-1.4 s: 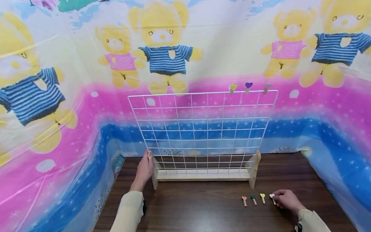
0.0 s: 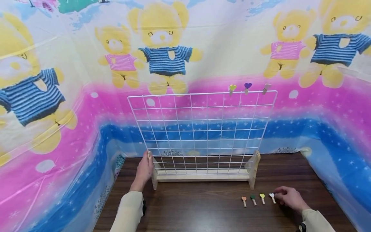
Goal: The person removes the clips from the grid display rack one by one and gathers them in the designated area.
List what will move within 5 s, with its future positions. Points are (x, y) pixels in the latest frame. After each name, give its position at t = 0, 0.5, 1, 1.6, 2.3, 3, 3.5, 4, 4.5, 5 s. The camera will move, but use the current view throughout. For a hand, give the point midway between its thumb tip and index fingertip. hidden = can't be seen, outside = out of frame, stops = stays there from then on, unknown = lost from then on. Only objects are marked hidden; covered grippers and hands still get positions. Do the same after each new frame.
yellow heart clip: (232, 88) (232, 88) (232, 88) (232, 88) (232, 89) (231, 90) (232, 90) (229, 86) (237, 99) (248, 142)
right hand: (267, 189) (265, 166) (255, 137) (236, 103) (224, 88) (223, 91) (223, 92) (220, 87) (228, 100) (237, 140)

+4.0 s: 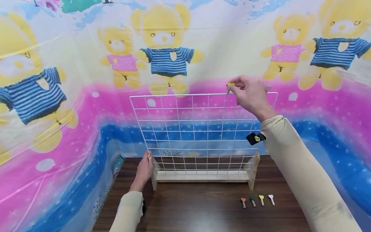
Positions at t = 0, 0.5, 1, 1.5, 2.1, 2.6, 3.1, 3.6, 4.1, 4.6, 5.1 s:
yellow heart clip: (230, 87) (237, 101) (248, 143) (249, 175) (251, 201) (249, 213) stops
right hand: (222, 88) (229, 101) (237, 140) (242, 172) (243, 195) (242, 206) (241, 209) (240, 209) (241, 209) (243, 208) (243, 197)

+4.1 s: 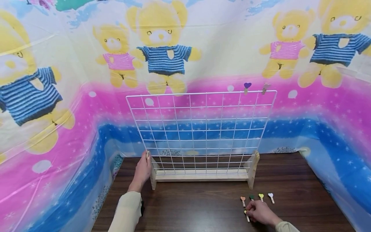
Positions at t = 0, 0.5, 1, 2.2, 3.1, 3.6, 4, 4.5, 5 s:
purple heart clip: (247, 87) (247, 87) (247, 87) (247, 87) (247, 87) (245, 87) (244, 88) (250, 88) (254, 117)
right hand: (240, 208) (243, 208) (242, 196) (249, 113) (239, 86) (237, 88) (238, 89) (242, 88) (245, 116)

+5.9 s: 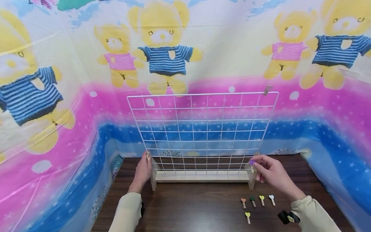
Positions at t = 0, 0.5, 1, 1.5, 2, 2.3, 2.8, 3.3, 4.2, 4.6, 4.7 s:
purple heart clip: (252, 165) (253, 182) (253, 199) (257, 214) (258, 218) stops
right hand: (244, 160) (244, 176) (244, 191) (247, 205) (248, 211) (248, 210) (248, 209) (253, 204) (266, 155) (270, 124) (271, 113)

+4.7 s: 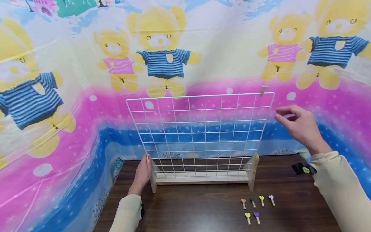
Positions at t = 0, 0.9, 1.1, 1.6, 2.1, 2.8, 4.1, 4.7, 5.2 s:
pink heart clip: (264, 90) (264, 90) (264, 90) (262, 90) (263, 90) (262, 88) (269, 142) (264, 185) (265, 212)
right hand: (267, 114) (254, 93) (254, 92) (253, 90) (254, 89) (254, 85) (259, 138) (253, 179) (255, 206)

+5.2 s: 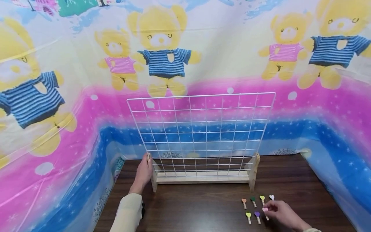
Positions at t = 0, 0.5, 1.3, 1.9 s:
pink heart clip: (265, 212) (268, 219) stops
right hand: (256, 206) (259, 213) stops

